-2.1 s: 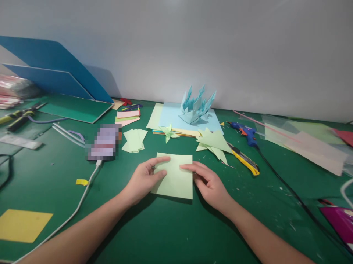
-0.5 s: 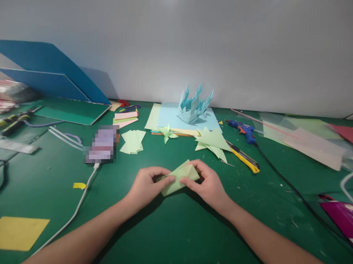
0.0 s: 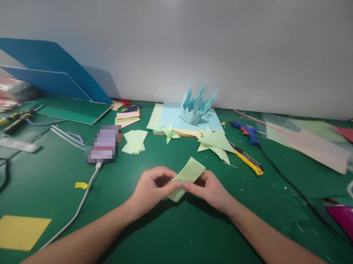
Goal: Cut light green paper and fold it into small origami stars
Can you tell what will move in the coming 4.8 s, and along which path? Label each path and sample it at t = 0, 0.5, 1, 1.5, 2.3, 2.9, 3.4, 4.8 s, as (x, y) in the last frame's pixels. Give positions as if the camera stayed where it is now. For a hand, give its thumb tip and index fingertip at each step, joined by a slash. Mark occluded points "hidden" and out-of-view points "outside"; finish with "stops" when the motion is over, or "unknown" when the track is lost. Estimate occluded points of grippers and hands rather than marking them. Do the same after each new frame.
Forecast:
light green paper sheet: (185, 179) (185, 181) (186, 182) (187, 180) (181, 188) (181, 189) (176, 183) (177, 181)
left hand: (182, 183)/(178, 183) (182, 186)/(177, 184) (182, 188)/(174, 184) (180, 182)/(182, 184) (176, 185)/(180, 188) (175, 186)/(179, 190) (170, 182)/(175, 185) (171, 177)/(178, 181)
right hand: (181, 186)/(176, 180) (182, 180)/(179, 181) (182, 179)/(179, 180) (183, 178)/(180, 180) (186, 173)/(188, 175) (187, 170)/(187, 175) (183, 176)/(184, 182) (191, 164)/(185, 159)

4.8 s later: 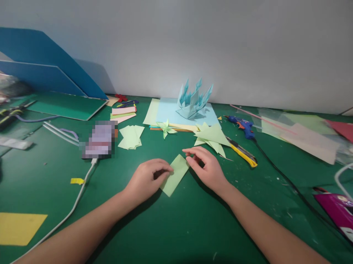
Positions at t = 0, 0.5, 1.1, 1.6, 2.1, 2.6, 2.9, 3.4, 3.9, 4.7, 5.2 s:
light green paper sheet: (174, 175) (172, 165) (174, 164) (170, 169) (171, 172) stops
left hand: (168, 171)/(174, 175) (167, 174)/(174, 158) (161, 168)/(169, 166) (157, 179)/(167, 182) (166, 185)/(167, 190) (166, 183)/(168, 188) (164, 181)/(166, 187) (149, 167)/(150, 168) (105, 140)/(104, 136) (170, 197)/(176, 200) (171, 202)/(179, 190)
right hand: (188, 158)/(182, 154) (185, 165)/(180, 147) (191, 165)/(187, 171) (182, 181)/(185, 186) (185, 182)/(185, 188) (184, 178)/(181, 184) (181, 180)/(181, 185) (183, 179)/(178, 183) (183, 179)/(177, 182) (181, 180)/(179, 186) (185, 178)/(175, 182)

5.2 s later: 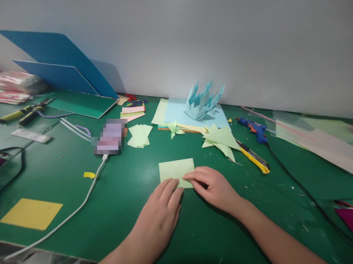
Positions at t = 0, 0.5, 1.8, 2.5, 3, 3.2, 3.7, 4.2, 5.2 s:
left hand: (177, 202)/(185, 190) (178, 202)/(184, 188) (175, 213)/(189, 191) (173, 215)/(186, 193) (174, 214)/(187, 192) (172, 215)/(187, 192) (173, 214)/(187, 191) (172, 215)/(187, 191) (174, 210)/(187, 192)
right hand: (192, 179)/(182, 182) (191, 178)/(184, 182) (188, 179)/(184, 183) (188, 179)/(183, 182) (188, 177)/(183, 175) (188, 178)/(182, 172) (189, 177)/(183, 174) (189, 177)/(183, 175) (201, 182)/(210, 192)

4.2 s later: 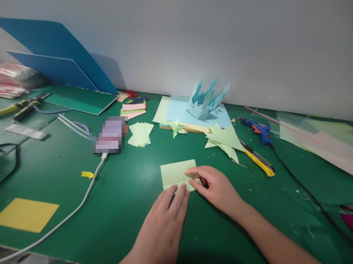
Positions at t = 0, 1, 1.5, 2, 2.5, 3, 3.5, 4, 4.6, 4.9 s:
light green paper sheet: (179, 176) (181, 176) (180, 176) (180, 177) (183, 181) (183, 184) stops
left hand: (174, 217)/(189, 192) (176, 213)/(189, 194) (180, 211)/(189, 193) (169, 206)/(171, 211) (169, 200)/(179, 195) (171, 205)/(183, 198) (173, 203)/(185, 191) (173, 207)/(185, 191) stops
right hand: (191, 178)/(185, 176) (205, 184)/(213, 195) (196, 190)/(192, 197) (196, 187)/(187, 190) (190, 179)/(181, 165) (197, 175)/(184, 173) (192, 183)/(183, 184) (193, 184)/(184, 186) stops

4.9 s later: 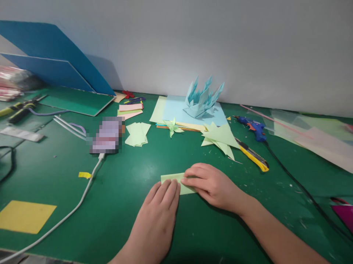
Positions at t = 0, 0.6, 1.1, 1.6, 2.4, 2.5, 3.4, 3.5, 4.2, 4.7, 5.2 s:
light green paper sheet: (180, 183) (181, 183) (181, 183) (181, 183) (182, 184) (181, 185) (177, 182) (180, 176) (178, 188) (173, 179) (183, 183)
left hand: (170, 206)/(183, 187) (169, 204)/(183, 186) (168, 203)/(182, 185) (170, 201)/(182, 185) (170, 197)/(181, 186) (172, 192)/(178, 189) (181, 159)/(170, 152) (189, 160)/(177, 153) (183, 173)/(186, 169) (181, 169)/(176, 158) (190, 189)/(182, 156)
right hand: (190, 183)/(181, 185) (201, 181)/(187, 184) (202, 175)/(188, 177) (199, 174)/(183, 176) (186, 181)/(181, 174) (190, 181)/(184, 178) (184, 187)/(182, 192) (186, 182)/(179, 184) (183, 190)/(174, 193) (193, 189)/(178, 182) (187, 186)/(175, 183)

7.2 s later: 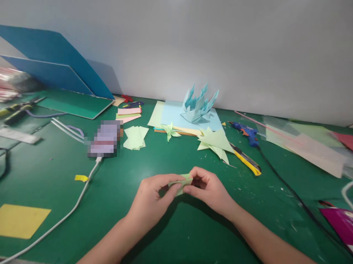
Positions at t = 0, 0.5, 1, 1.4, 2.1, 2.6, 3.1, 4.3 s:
light green paper sheet: (183, 183) (183, 182) (186, 176) (187, 177) (182, 186) (180, 178) (170, 172) (183, 174)
left hand: (178, 185)/(188, 181) (180, 184)/(173, 176) (181, 185)/(176, 184) (182, 185)/(176, 191) (181, 192)/(178, 196) (180, 185)/(179, 185) (168, 176)/(167, 183) (170, 180)/(168, 177)
right hand: (180, 193)/(189, 185) (188, 178)/(194, 183) (193, 172)/(199, 179) (193, 172)/(198, 178) (188, 180)/(193, 187) (180, 188)/(181, 189) (188, 182)/(193, 186) (184, 181)/(190, 185)

